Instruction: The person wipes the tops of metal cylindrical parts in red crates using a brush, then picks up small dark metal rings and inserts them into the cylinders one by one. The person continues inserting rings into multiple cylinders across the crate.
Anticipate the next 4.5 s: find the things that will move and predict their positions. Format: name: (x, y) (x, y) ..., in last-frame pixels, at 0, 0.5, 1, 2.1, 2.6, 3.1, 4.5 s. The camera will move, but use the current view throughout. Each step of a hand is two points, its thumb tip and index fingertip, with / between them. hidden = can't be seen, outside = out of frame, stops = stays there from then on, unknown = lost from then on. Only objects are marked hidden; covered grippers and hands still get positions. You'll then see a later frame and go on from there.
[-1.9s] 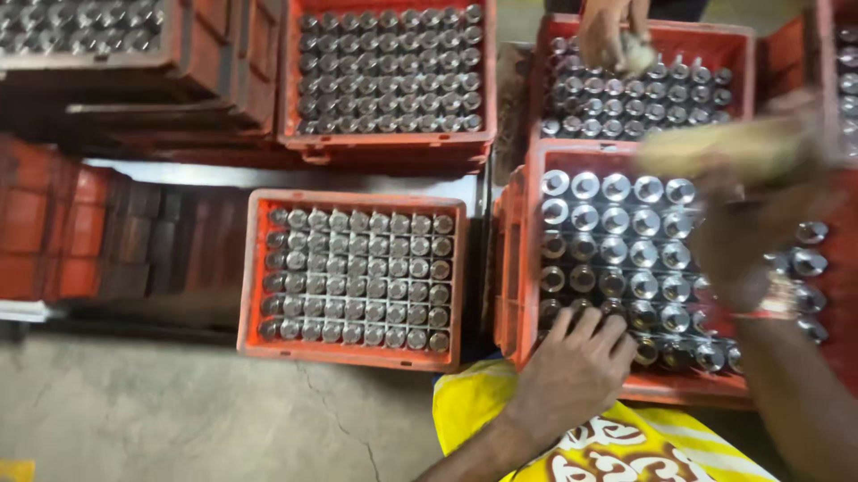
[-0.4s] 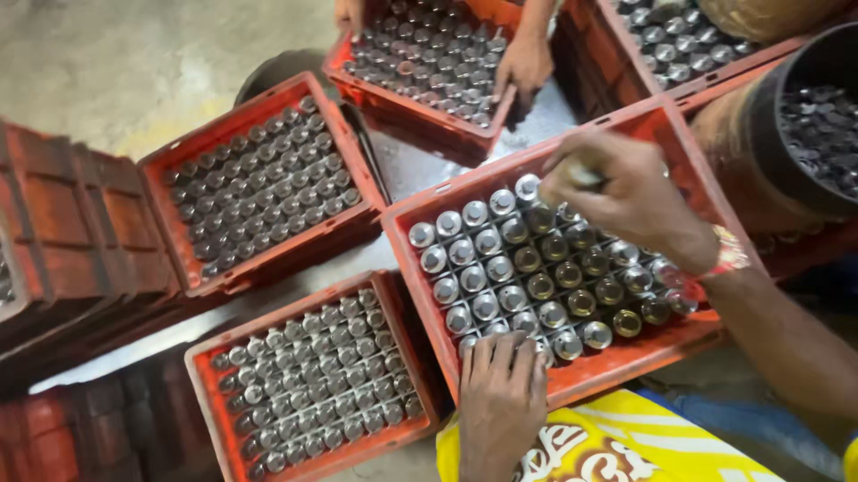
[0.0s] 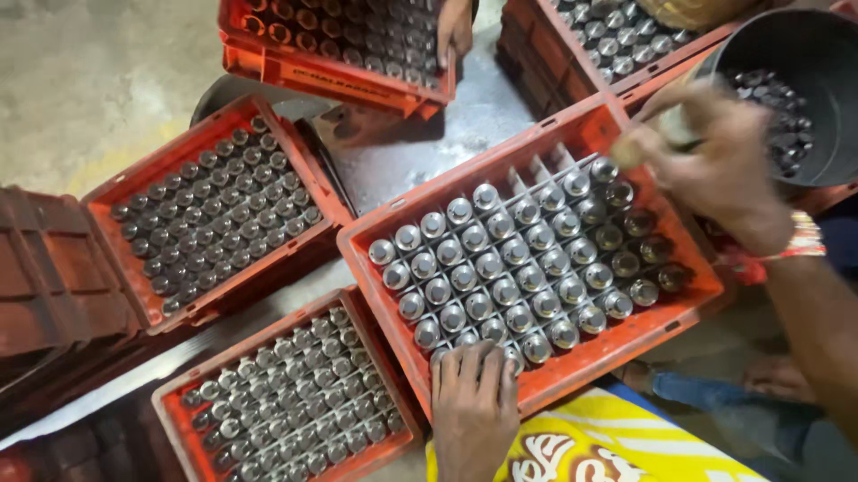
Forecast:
beige cylindrical hand tool: (657, 134) (697, 125) (583, 179) (507, 175) (431, 237) (404, 221) (599, 229)
left hand: (510, 363)/(500, 351) (518, 362)/(508, 351) (521, 360)/(510, 344) (517, 351)/(508, 348) (514, 344)/(503, 340) (520, 348)/(509, 340) (515, 360)/(503, 364)
right hand: (642, 130)/(662, 107) (640, 125)/(657, 104) (567, 185)/(584, 166) (480, 182)/(489, 159) (415, 244)/(424, 224) (393, 236)/(397, 213) (539, 226)/(549, 193)

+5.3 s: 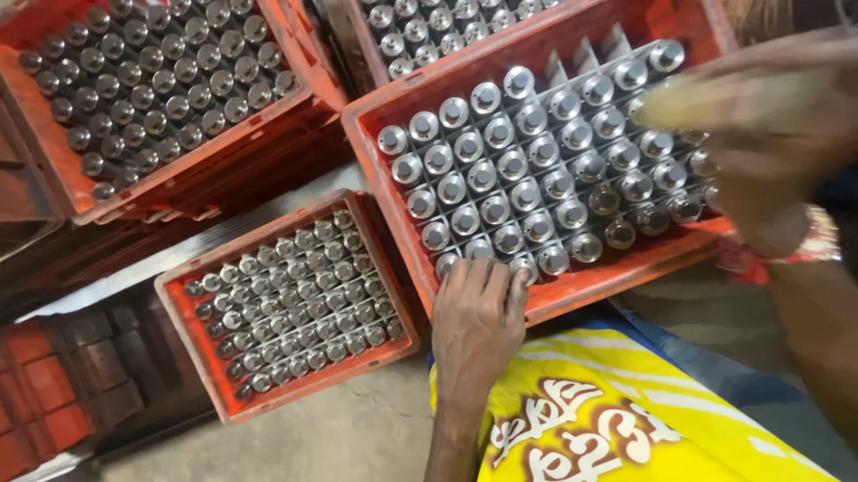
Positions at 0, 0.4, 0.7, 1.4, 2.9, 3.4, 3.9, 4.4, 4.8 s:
beige cylindrical hand tool: (731, 102) (692, 96) (807, 39) (752, 121) (696, 127) (574, 181) (564, 161) (507, 182) (508, 254)
left hand: (525, 277)/(508, 284) (523, 277)/(508, 282) (520, 277)/(506, 282) (520, 277)/(506, 284) (526, 272)/(511, 282) (547, 290)/(525, 318) (551, 294)/(531, 325) (557, 307)/(543, 322) (602, 338)/(581, 342)
right hand: (659, 113)/(687, 72) (682, 92)/(715, 52) (737, 62)/(776, 22) (727, 102)/(765, 61) (641, 147)/(659, 108) (580, 195)/(595, 164) (538, 170)/(532, 137) (450, 230)/(441, 195) (501, 281)/(488, 261)

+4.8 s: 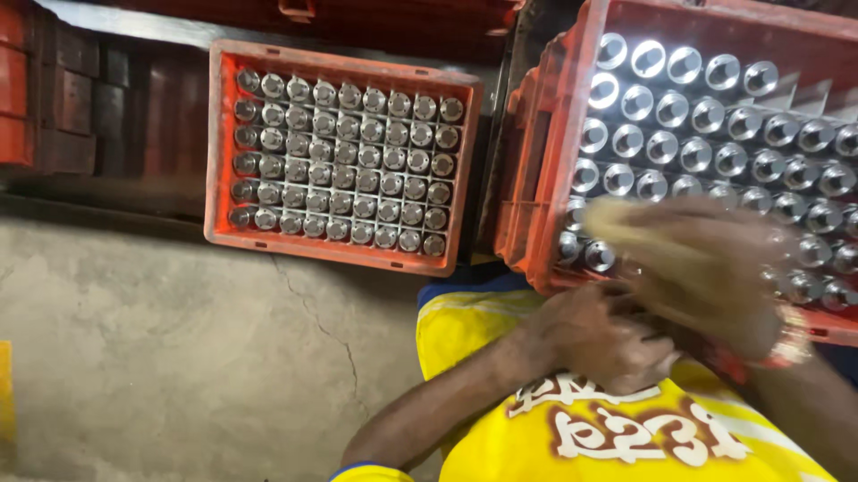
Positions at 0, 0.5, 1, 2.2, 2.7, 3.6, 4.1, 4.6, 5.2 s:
beige cylindrical hand tool: (657, 238) (725, 248) (838, 246) (841, 274) outside outside outside (846, 327) outside
left hand: (671, 360)/(641, 354) (661, 356)/(640, 346) (655, 347)/(647, 333) (664, 287)/(637, 298) (655, 294)/(638, 289) (651, 286)/(630, 282) (646, 284)/(619, 285) (649, 283)/(624, 284) (660, 281)/(628, 287)
right hand: (627, 259)/(630, 234) (684, 261)/(699, 217) (714, 263)/(740, 223) (808, 271)/(846, 242) (848, 275)/outside outside outside (826, 318)/(856, 299) (791, 315)/(814, 293)

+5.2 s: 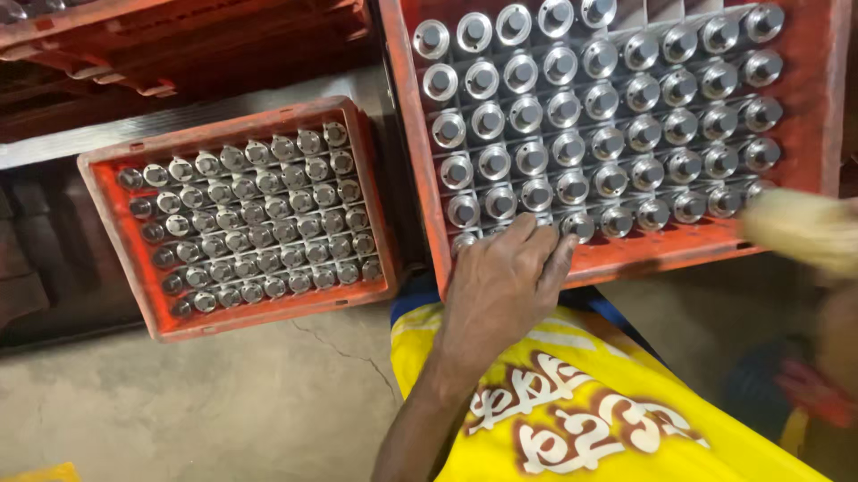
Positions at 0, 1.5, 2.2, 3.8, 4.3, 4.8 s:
beige cylindrical hand tool: (804, 228) (554, 251) (532, 252) outside hidden hidden
shiny metal cylinder: (473, 32) (473, 32) (473, 32) (473, 32) (473, 32) outside
left hand: (572, 241)/(547, 256) (356, 242)/(422, 252) (368, 219)/(423, 240) (441, 169)/(436, 169) (426, 55)/(380, 7) (427, 50)/outside
right hand: (713, 229)/(730, 199) (539, 272)/(537, 229) (518, 272)/(517, 249) outside (513, 40)/outside (472, 54)/(435, 6)

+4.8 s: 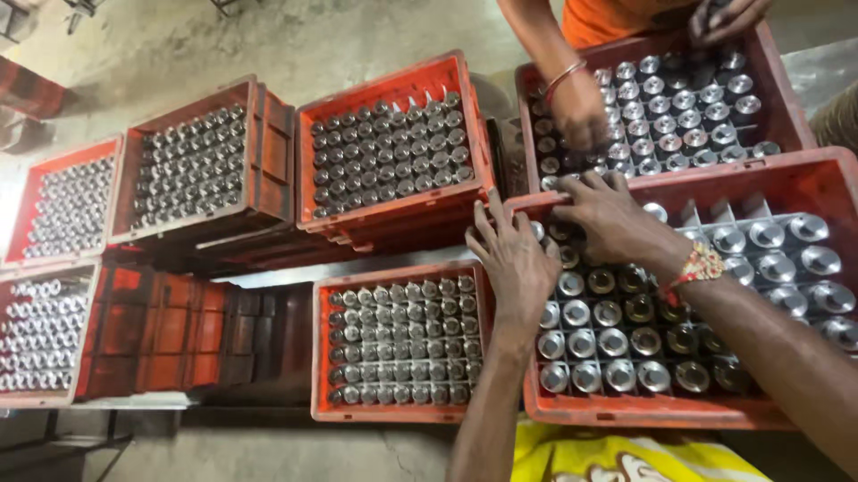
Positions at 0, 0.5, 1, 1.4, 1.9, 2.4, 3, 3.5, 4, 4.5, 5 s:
shiny metal cylinder: (534, 232) (493, 223) (519, 228) (531, 226) stops
shiny metal cylinder: (586, 213) (603, 191) (554, 231) (568, 225) stops
shiny metal cylinder: (600, 226) (600, 226) (600, 226) (600, 226) (600, 226) (579, 214) (587, 218) (597, 220) stops
shiny metal cylinder: (628, 224) (628, 224) (628, 224) (628, 224) (635, 211) (642, 197) (630, 227) (651, 219) (784, 141) (620, 214) (620, 214)
shiny metal cylinder: (653, 214) (653, 214) (653, 214) hidden hidden hidden hidden hidden hidden (662, 215) (671, 214)
left hand: (549, 243)/(514, 213) (485, 228)/(452, 199) (524, 231)/(504, 193) (520, 238)/(522, 209) (565, 245)/(587, 215) (564, 234)/(559, 201) (588, 226)/(579, 198) (589, 221)/(578, 215) (586, 222)/(574, 220) (575, 220)/(565, 216) (551, 273)/(526, 252)
right hand: (585, 245)/(557, 215) (613, 196)/(598, 165) (562, 257)/(559, 218) (627, 195)/(641, 182) (612, 240)/(629, 214) (631, 208)/(649, 193) (608, 237)/(620, 206) (638, 235)/(665, 223) (801, 132)/(763, 119) (642, 229)/(664, 205) (654, 224)/(667, 196)

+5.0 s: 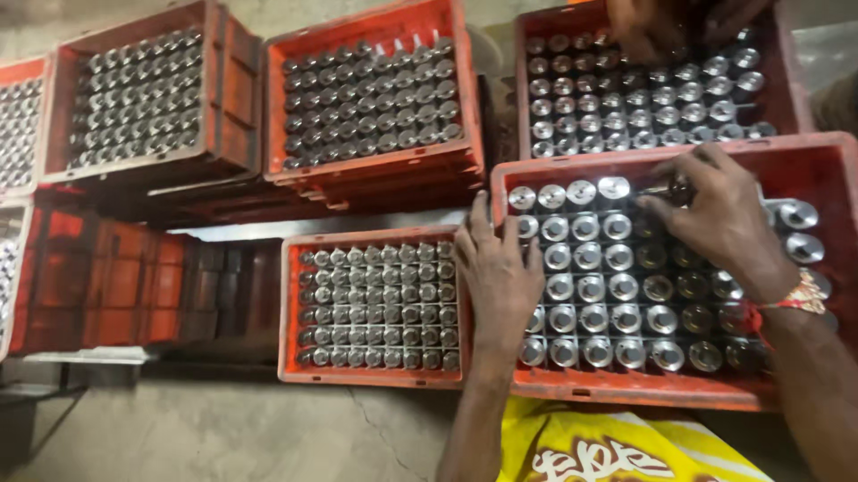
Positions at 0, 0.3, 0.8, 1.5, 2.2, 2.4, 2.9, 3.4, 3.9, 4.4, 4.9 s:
shiny metal cylinder: (664, 191) (673, 182) (624, 206) (653, 184) (653, 184) (653, 184) (653, 184) (653, 184) (653, 184) (653, 184) hidden
shiny metal cylinder: (527, 226) (527, 226) (527, 226) (527, 226) (505, 233) (521, 233) (526, 230) (527, 224) (527, 218) (527, 218) hidden
shiny metal cylinder: (617, 226) hidden hidden hidden hidden hidden hidden (609, 231) (599, 219) (601, 205) (683, 162)
left hand: (535, 244)/(512, 221) (544, 245)/(508, 202) (545, 243)/(513, 207) (536, 250)/(506, 213) (524, 232)/(502, 201) (530, 247)/(518, 219) (528, 250)/(519, 214) (561, 238)/(586, 219) (583, 280)/(604, 260) (580, 197)/(595, 187) (565, 232)/(586, 201)
right hand: (644, 201)/(660, 172) (651, 188)/(670, 167) (597, 212)/(593, 200) (578, 250)/(548, 212) (560, 242)/(563, 196) (561, 256)/(549, 218) (603, 222)/(614, 202) (606, 244)/(625, 224) (591, 233)/(600, 209) (593, 223)/(603, 195) (704, 154)/(692, 133)

